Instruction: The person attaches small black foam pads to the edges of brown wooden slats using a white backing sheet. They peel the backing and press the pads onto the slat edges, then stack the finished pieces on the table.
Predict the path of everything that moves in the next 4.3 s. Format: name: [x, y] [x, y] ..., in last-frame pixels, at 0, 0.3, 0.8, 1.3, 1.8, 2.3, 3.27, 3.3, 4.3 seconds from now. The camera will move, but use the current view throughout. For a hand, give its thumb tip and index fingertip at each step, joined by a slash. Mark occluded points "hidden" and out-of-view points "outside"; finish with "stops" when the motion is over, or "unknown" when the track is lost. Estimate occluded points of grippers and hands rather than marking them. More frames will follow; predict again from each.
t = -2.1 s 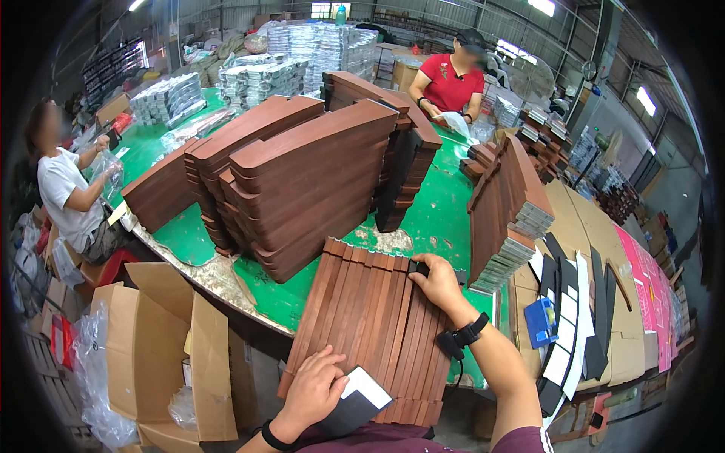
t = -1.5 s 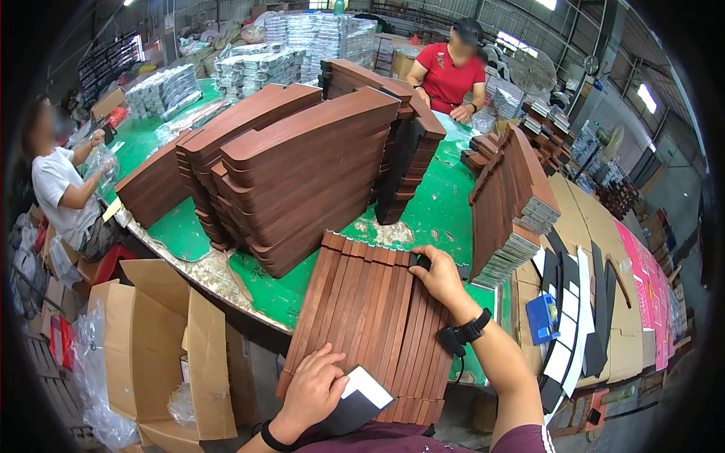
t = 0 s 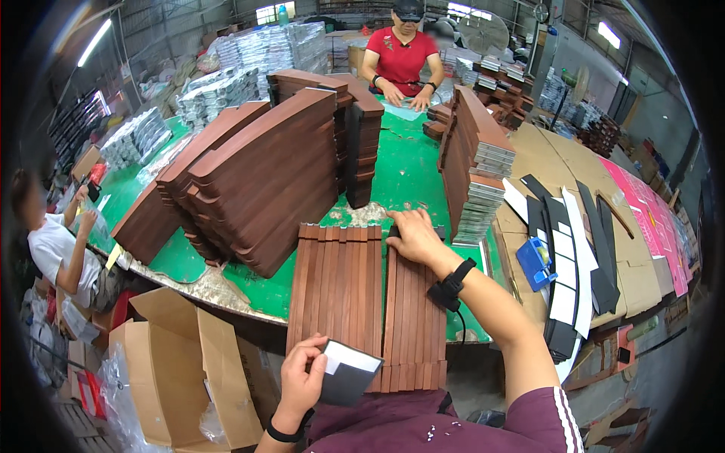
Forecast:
white backing sheet with black foam pads: [347, 373] [337, 363] [328, 364] [354, 373] [355, 373] [357, 372] [355, 375] [356, 374] [330, 360]
small black foam pad: hidden hidden hidden [383, 236] [389, 233] [386, 232] [386, 234] [385, 234] [356, 233]
brown wooden slat: [391, 311] [375, 301] stops
brown wooden slat: [377, 311] [377, 311] [377, 311] [377, 311] [377, 311] [377, 311] [378, 307] [377, 307] [352, 289]
left hand: [323, 356]/[320, 356] [311, 346]/[317, 350] [311, 343]/[317, 349] [337, 356]/[330, 355] [339, 358]/[333, 357] [338, 359]/[333, 358] [339, 357]/[333, 356] [339, 357]/[333, 356] [312, 338]/[317, 343]
right hand: [388, 241]/[390, 213] [379, 263]/[371, 242] [349, 369]/[339, 355] [384, 248]/[388, 228] [387, 244]/[387, 226] [386, 244]/[387, 225] [394, 244]/[386, 222] [395, 244]/[387, 222] [347, 358]/[333, 343]

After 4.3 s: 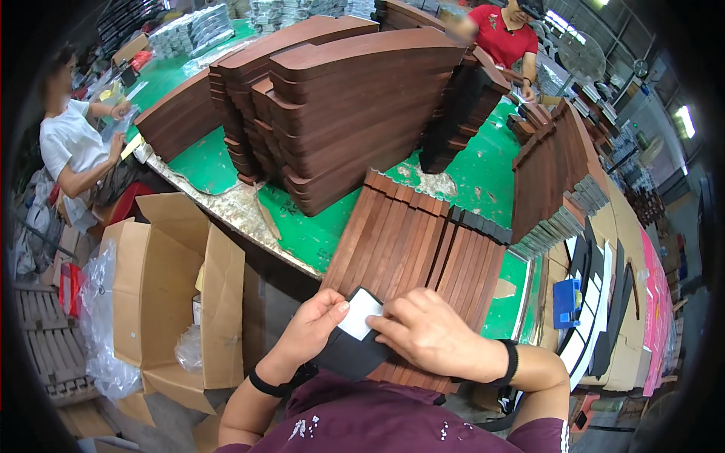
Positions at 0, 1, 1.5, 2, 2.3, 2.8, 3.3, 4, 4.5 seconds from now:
white backing sheet with black foam pads: [357, 334] [371, 345] [372, 347] [373, 348] [374, 349] [372, 347] [371, 348] [344, 336] [337, 331]
small black foam pad: hidden [454, 206] [446, 208] [445, 209] [444, 210] [447, 212] [445, 215] [456, 215] [465, 215]
brown wooden slat: [415, 270] [415, 270] [415, 270] [415, 270] [415, 270] [422, 283] [422, 290] [430, 284] [430, 284]
left hand: [345, 305]/[347, 311] [355, 319]/[347, 320] [355, 323]/[347, 323] [354, 323]/[348, 322] [355, 322]/[348, 322] [356, 323]/[348, 321] [355, 323]/[347, 321] [321, 305]/[319, 307] [308, 307]/[308, 306]
right hand: [384, 343]/[376, 322] [449, 218]/[454, 196] [442, 220]/[446, 199] [441, 222]/[443, 198] [442, 223]/[443, 197] [447, 225]/[449, 194] [447, 226]/[447, 202] [427, 243]/[425, 206] [369, 343]/[346, 321]

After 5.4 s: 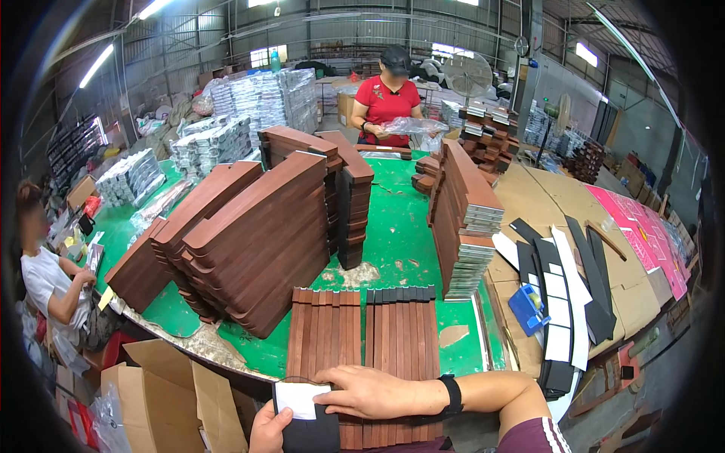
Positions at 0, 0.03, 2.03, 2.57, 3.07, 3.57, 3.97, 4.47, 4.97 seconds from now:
white backing sheet with black foam pads: [307, 416] [307, 416] [322, 413] stops
left hand: [289, 411]/[296, 397] [289, 410]/[296, 397] [306, 400]/[311, 401] stops
right hand: [331, 413]/[320, 398] [331, 414]/[319, 399] [362, 309]/[359, 287] stops

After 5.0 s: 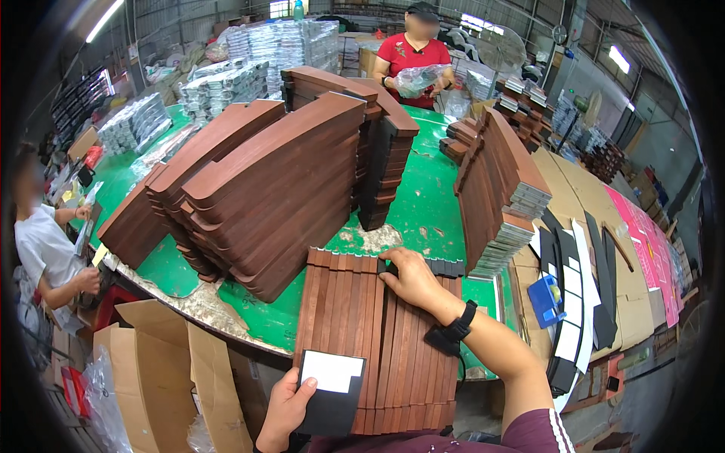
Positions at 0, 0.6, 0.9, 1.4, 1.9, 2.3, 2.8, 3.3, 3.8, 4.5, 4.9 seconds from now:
small black foam pad: hidden hidden hidden hidden hidden hidden [349, 390] [385, 264] [374, 263] stops
right hand: [383, 277]/[383, 256] [383, 277]/[385, 259] [382, 276]/[385, 257] [382, 279]/[380, 258] [393, 277]/[389, 251] [364, 381]/[355, 369] [356, 398]/[356, 390] [383, 271]/[388, 258] [373, 273]/[376, 256] stops

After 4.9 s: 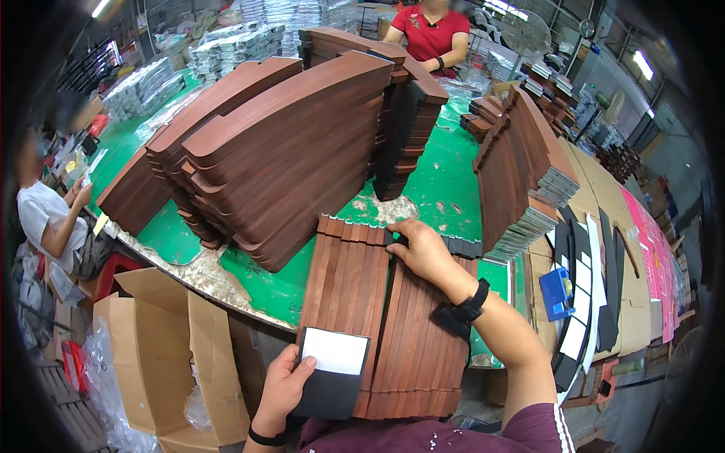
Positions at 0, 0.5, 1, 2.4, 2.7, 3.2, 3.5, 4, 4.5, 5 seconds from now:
small black foam pad: [390, 238] [389, 237] [388, 237] [392, 237] [393, 236] [391, 237] [392, 241] [408, 241] hidden hidden
brown wooden slat: [376, 320] [376, 320] [376, 320] [376, 320] [376, 320] [376, 320] [391, 331] [393, 332] [388, 329] [388, 329]
right hand: [390, 249]/[391, 227] [390, 251]/[391, 225] [388, 245]/[390, 226] [394, 245]/[394, 225] [392, 247]/[396, 225] [391, 247]/[392, 230] [390, 251]/[386, 222] [400, 249]/[404, 204] [398, 251]/[389, 213] [387, 243]/[388, 199]

